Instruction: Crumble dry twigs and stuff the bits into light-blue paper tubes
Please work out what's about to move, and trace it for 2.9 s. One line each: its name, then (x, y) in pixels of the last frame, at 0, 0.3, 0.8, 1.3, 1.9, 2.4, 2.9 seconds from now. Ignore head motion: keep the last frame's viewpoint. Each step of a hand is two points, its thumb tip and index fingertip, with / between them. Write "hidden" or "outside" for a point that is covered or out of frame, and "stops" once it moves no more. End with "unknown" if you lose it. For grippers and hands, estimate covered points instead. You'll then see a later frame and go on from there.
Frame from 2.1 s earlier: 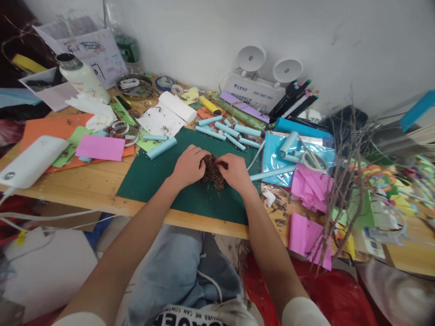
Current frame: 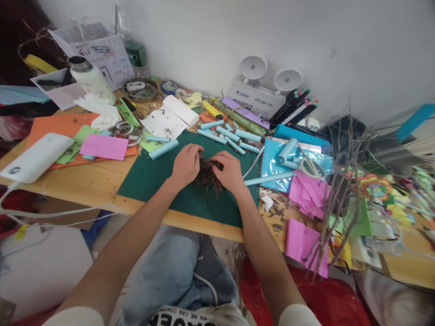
left hand: (199, 153)/(205, 152) (214, 160)/(213, 156) (210, 158)/(212, 159) (216, 162)/(216, 162) (198, 161)/(209, 155) (199, 179)/(206, 173) (201, 179)/(208, 178)
right hand: (214, 164)/(208, 161) (217, 162)/(216, 156) (215, 162)/(217, 159) (216, 161)/(214, 157) (224, 159)/(216, 158) (221, 178)/(213, 174) (222, 175)/(214, 171)

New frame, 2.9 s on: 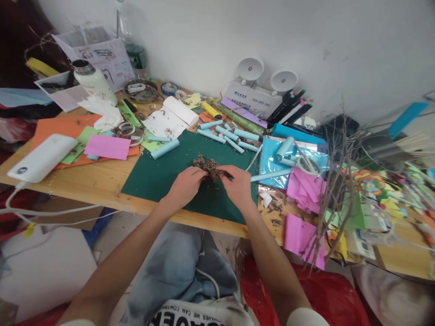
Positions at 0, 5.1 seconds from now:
left hand: (201, 178)/(207, 177) (203, 149)/(212, 135)

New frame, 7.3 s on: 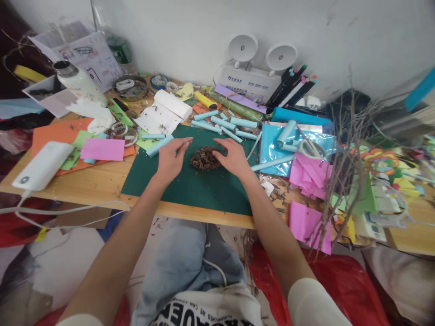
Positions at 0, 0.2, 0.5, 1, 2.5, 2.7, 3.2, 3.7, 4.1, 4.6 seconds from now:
left hand: (192, 145)/(195, 139) (204, 147)/(204, 139) (213, 143)/(212, 142) (208, 146)/(206, 145) (210, 150)/(207, 146) (210, 150)/(208, 145) (205, 147)/(209, 148) (193, 132)/(196, 138) (205, 139)/(204, 146) (174, 131)/(191, 121)
right hand: (214, 151)/(212, 142) (214, 149)/(210, 145) (217, 145)/(216, 143) (217, 147)/(215, 145) (214, 149)/(210, 148) (217, 147)/(215, 145) (214, 148)/(212, 148) (220, 146)/(216, 149) (219, 147)/(218, 149) (210, 156)/(212, 143)

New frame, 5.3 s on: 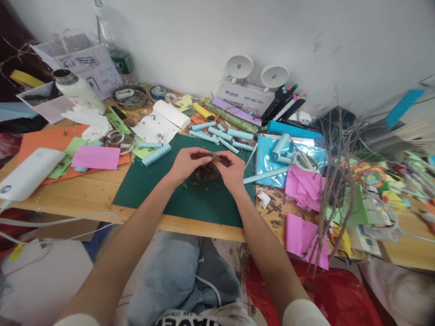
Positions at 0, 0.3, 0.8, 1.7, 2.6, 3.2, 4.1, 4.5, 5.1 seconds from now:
left hand: (214, 160)/(211, 156) (210, 158)/(206, 157) (209, 159)/(206, 157) (204, 160)/(207, 160) (201, 164)/(204, 157) (205, 160)/(206, 159) (197, 170)/(202, 168) (198, 159)/(203, 156) (203, 161)/(205, 159)
right hand: (215, 159)/(214, 156) (208, 163)/(207, 155) (208, 162)/(208, 159) (213, 172)/(206, 169) (209, 163)/(207, 159) (210, 163)/(208, 157) (221, 164)/(212, 160) (216, 166)/(209, 159) (216, 159)/(215, 155)

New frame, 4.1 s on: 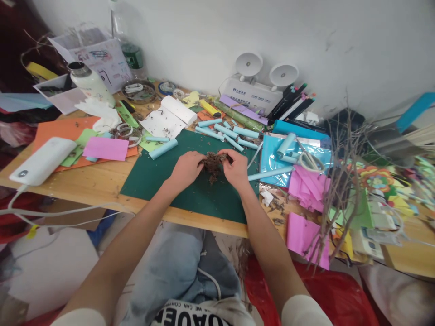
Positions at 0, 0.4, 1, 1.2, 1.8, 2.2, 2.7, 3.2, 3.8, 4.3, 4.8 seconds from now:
left hand: (202, 165)/(207, 163) (204, 154)/(208, 152) (209, 157)/(210, 154) (208, 158)/(211, 153) (195, 163)/(205, 155) (191, 178)/(194, 159) (201, 168)/(204, 158) (196, 156)/(202, 153) (200, 163)/(205, 162) (211, 160)/(211, 153) (210, 164)/(209, 155)
right hand: (226, 161)/(217, 156) (221, 161)/(214, 155) (221, 155)/(220, 151) (216, 158)/(214, 153) (216, 166)/(209, 159) (212, 174)/(208, 159) (217, 171)/(215, 168) (212, 168)/(209, 162) (212, 168)/(209, 159) (219, 161)/(217, 153) (217, 159)/(212, 157)

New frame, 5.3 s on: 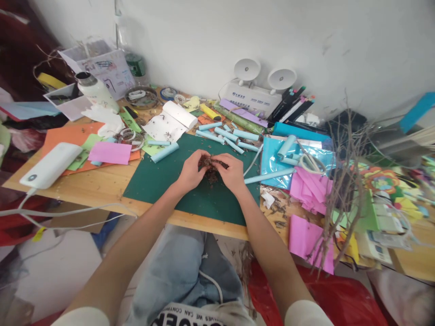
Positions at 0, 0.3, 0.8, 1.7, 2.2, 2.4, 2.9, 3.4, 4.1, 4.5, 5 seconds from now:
short wide light-blue paper tube: (165, 152) (165, 152) (165, 152) (165, 152) (166, 152) (168, 156) (189, 159) (190, 158) (194, 148) stops
left hand: (206, 166)/(208, 158) (204, 169)/(212, 161) (196, 167)/(196, 170) unknown
right hand: (214, 162)/(209, 160) (218, 159)/(214, 155) (220, 159)/(213, 156) (218, 147)/(223, 123) (214, 162)/(211, 154) (219, 158)/(213, 155) (226, 152)/(231, 151) (226, 154)/(228, 149) (212, 141)/(210, 139) (196, 138)/(194, 141) (203, 145)/(194, 143)

